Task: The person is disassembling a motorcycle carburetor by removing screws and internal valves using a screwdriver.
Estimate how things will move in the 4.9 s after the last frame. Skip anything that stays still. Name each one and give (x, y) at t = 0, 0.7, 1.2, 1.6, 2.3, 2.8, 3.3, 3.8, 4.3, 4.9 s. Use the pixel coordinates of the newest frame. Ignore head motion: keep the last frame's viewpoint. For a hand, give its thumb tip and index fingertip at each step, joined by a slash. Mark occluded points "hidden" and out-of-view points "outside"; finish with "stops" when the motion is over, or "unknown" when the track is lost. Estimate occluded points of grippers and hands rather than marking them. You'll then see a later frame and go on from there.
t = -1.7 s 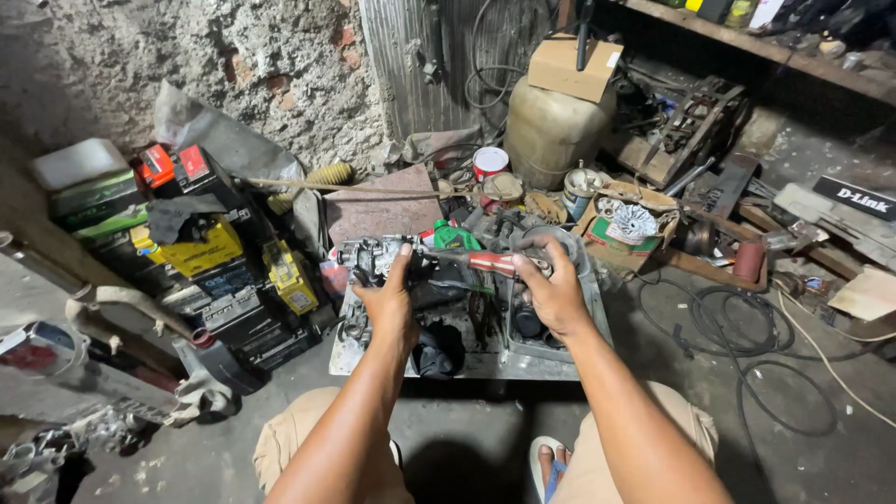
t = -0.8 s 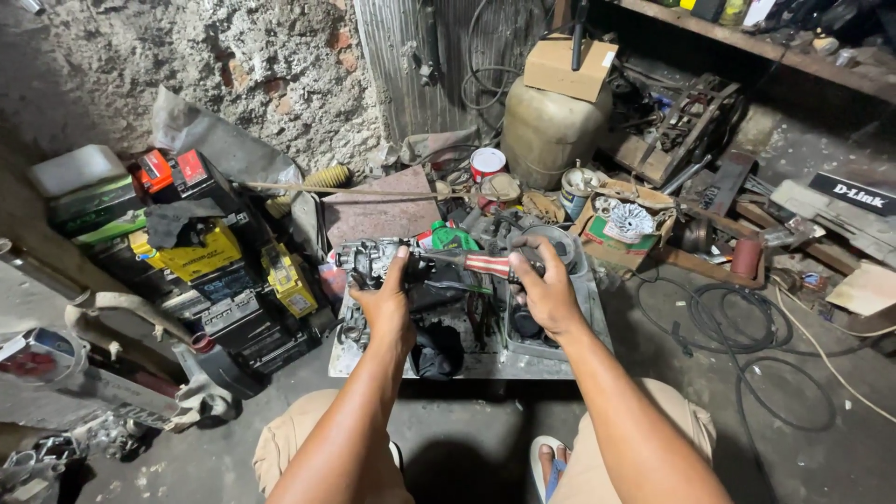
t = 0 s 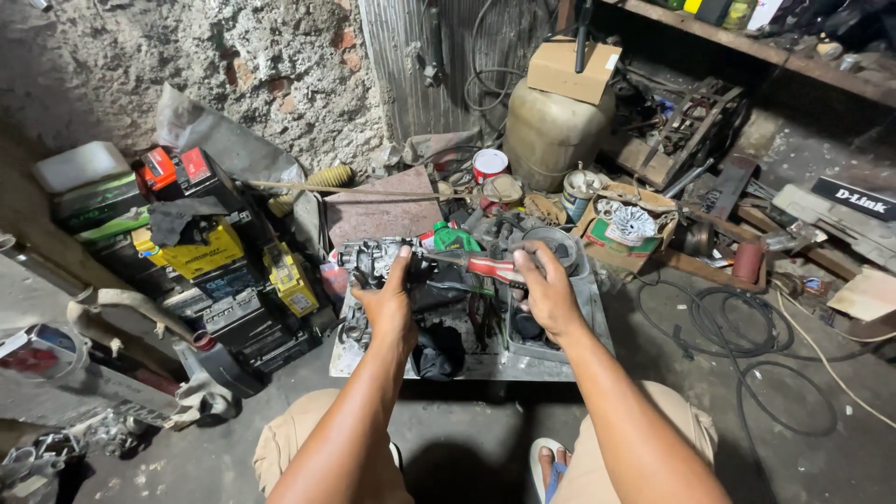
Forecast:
right hand: (521, 255)/(512, 251) (512, 258)/(513, 249) (510, 257)/(509, 252) (503, 267)/(516, 248) (524, 248)/(513, 256) (522, 248)/(514, 256) (520, 251)/(512, 253) (517, 254)/(517, 245) (510, 259)/(520, 243) (510, 259)/(520, 243)

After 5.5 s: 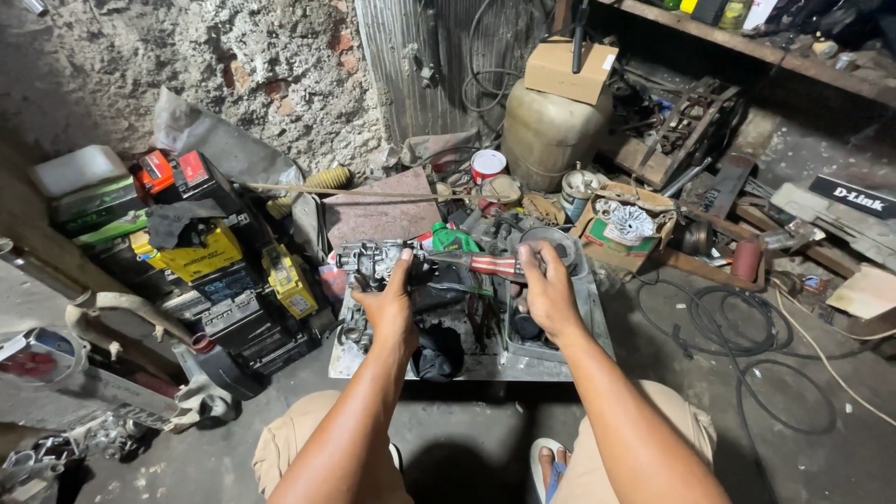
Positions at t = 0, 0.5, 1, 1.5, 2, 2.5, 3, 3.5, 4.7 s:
right hand: (526, 248)/(517, 251) (516, 253)/(513, 253) (525, 248)/(515, 248) (511, 266)/(514, 251) (510, 267)/(512, 256) (506, 266)/(508, 256) stops

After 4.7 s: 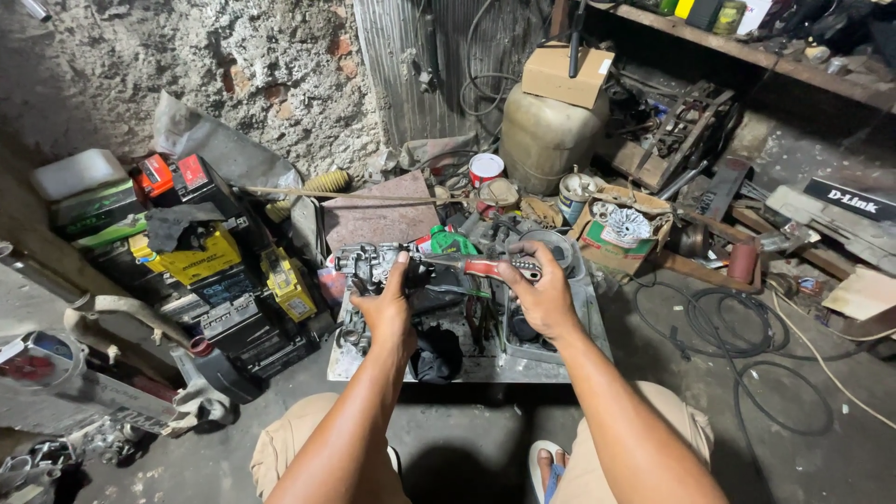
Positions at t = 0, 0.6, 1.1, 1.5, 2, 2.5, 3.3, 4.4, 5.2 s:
red and white striped screwdriver: (476, 267) (478, 268) (478, 267) (479, 266) (480, 264) (479, 267) (497, 241) (471, 259) (465, 267)
silver metal carburetor: (384, 269) (386, 268) (385, 269) (386, 267) (387, 267) (386, 269) (409, 271) (425, 273) (426, 275)
left hand: (401, 261)/(360, 290) (402, 263)/(361, 290) (402, 257)/(363, 284) (403, 257)/(363, 284) (404, 255)/(361, 285) (406, 255)/(366, 286) (416, 258)/(374, 288) (445, 266)/(395, 282) (454, 269)/(402, 280)
right hand: (502, 266)/(512, 252) (517, 259)/(510, 258) (519, 257)/(512, 251) (513, 259)/(514, 252) (523, 254)/(516, 252) (518, 262)/(520, 249) (518, 246)/(524, 239) (461, 277)/(469, 262) (463, 284)/(471, 270)

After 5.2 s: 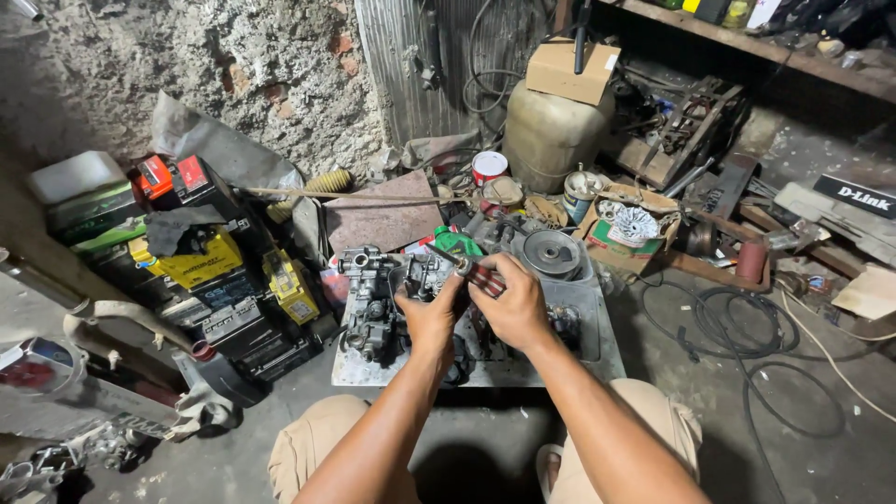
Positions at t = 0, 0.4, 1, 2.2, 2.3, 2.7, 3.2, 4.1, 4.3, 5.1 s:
red and white striped screwdriver: (473, 270) (467, 267) (462, 259) (464, 266) (466, 263) (464, 262) (464, 264) (510, 237) (506, 237) (542, 278)
left hand: (461, 271)/(408, 282) (455, 272)/(407, 284) (450, 270)/(403, 292) (448, 269)/(401, 286) (446, 268)/(403, 287) (445, 270)/(400, 290) (444, 270)/(402, 289) (440, 271)/(401, 297) (442, 271)/(403, 296) (435, 265)/(399, 292)
right hand: (471, 287)/(479, 273) (473, 287)/(477, 272) (463, 285)/(473, 267) (464, 287)/(471, 272) (464, 287)/(473, 272) (463, 286)/(472, 271) (461, 283)/(473, 271) (488, 262)/(503, 263) (484, 267)/(494, 261) (541, 304)/(555, 288)

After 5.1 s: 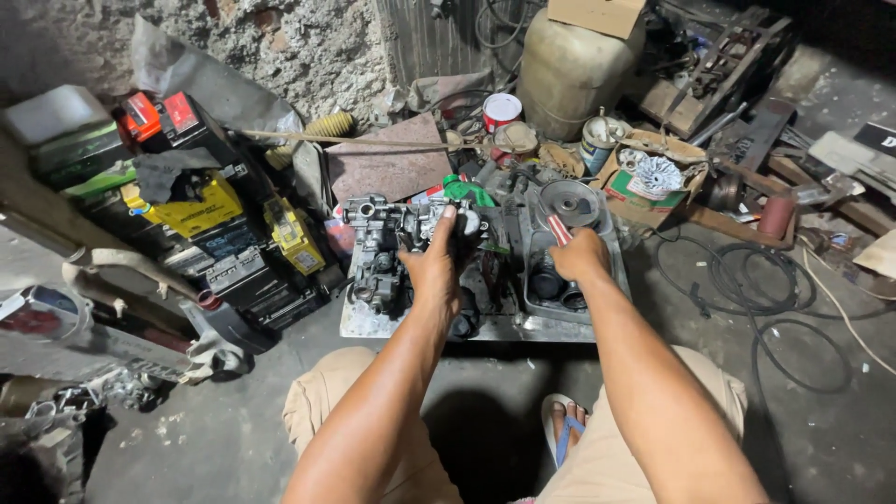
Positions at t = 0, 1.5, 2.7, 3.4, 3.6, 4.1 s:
red and white striped screwdriver: (557, 227) (538, 196) (506, 200) (478, 236) (470, 246) (470, 251)
silver metal carburetor: (440, 227) (467, 216) (441, 212) (403, 213) stops
left hand: (449, 208)/(408, 237) (434, 204)/(430, 214) (434, 192)/(434, 203) (378, 186)/(399, 193) stops
right hand: (555, 253)/(570, 237) (490, 229)/(522, 213) (472, 227)/(485, 227) (470, 259)/(471, 220) (472, 269)/(466, 235) (476, 272)/(468, 243)

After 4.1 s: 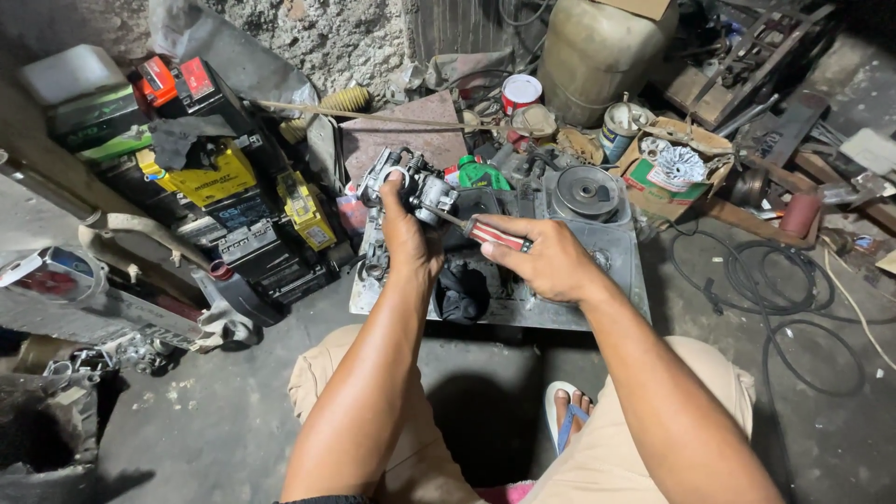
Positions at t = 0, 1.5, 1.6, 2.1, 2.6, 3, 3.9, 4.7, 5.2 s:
silver metal carburetor: (410, 188) (395, 202) (396, 200) (392, 204) (396, 204) stops
left hand: (393, 166)/(414, 176) (394, 177)/(391, 207) (391, 175)/(390, 205) (388, 179)/(387, 211) (390, 177)/(386, 217) (390, 181)/(389, 217) stops
right hand: (487, 254)/(480, 224) (499, 231)/(505, 215) (497, 244)/(508, 214) (501, 231)/(512, 199) (506, 221)/(504, 222) (518, 213)/(505, 213) (518, 218)/(521, 195) (512, 224)/(523, 196) (526, 205)/(516, 199)

